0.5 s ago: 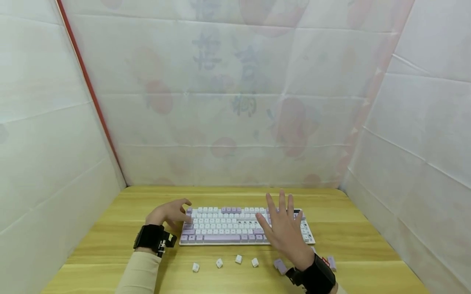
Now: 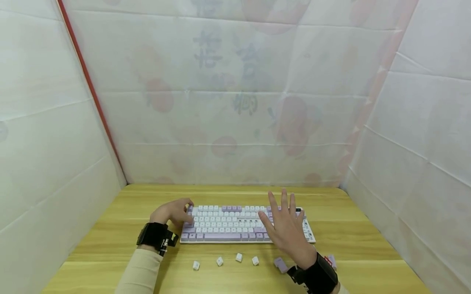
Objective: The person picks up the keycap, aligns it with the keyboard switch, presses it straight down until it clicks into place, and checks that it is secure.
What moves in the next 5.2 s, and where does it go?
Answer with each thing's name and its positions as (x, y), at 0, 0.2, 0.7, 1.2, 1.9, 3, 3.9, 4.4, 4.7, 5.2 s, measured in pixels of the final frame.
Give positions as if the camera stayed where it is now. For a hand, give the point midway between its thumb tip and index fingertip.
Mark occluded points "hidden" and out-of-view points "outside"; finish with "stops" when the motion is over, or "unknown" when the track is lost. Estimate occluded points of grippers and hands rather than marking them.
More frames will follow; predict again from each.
long purple keycap: (333, 261) (333, 261) (333, 261) (333, 261) (333, 261) (333, 261) (330, 260) (328, 255) (328, 253) (326, 249)
right hand: (268, 205) (268, 206) (269, 211) (280, 227) (316, 239) (329, 254) (332, 262) (331, 260) (332, 259) (333, 254)

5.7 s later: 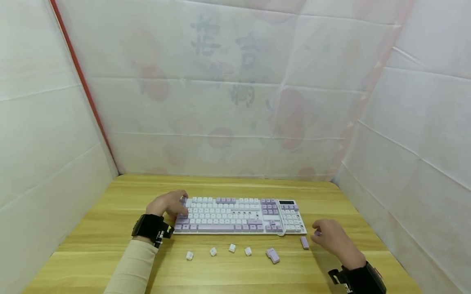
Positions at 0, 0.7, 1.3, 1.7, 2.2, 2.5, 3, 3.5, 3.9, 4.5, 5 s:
long purple keycap: (317, 234) (242, 245) (242, 245) (242, 245) (242, 245) (242, 245) (240, 244) (240, 243) (241, 243) (242, 240) (244, 240)
right hand: (317, 235) (308, 235) (280, 235) (265, 237) (254, 244) (248, 247) (240, 249) stops

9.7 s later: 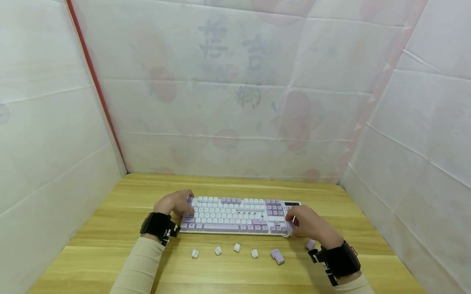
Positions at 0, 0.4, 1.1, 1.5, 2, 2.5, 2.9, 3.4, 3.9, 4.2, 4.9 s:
long purple keycap: (292, 225) (301, 221) (306, 222) (307, 222) (306, 225) stops
right hand: (292, 231) (301, 227) (312, 228) (311, 230) stops

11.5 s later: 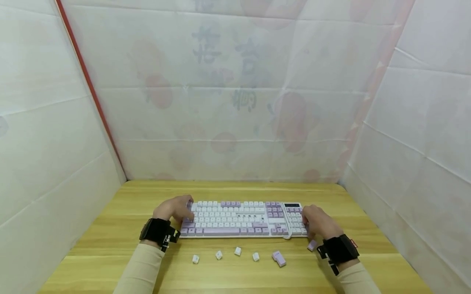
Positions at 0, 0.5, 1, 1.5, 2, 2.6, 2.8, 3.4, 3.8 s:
right hand: (314, 235) (313, 234) (312, 235) (311, 234) (315, 236) (316, 247) stops

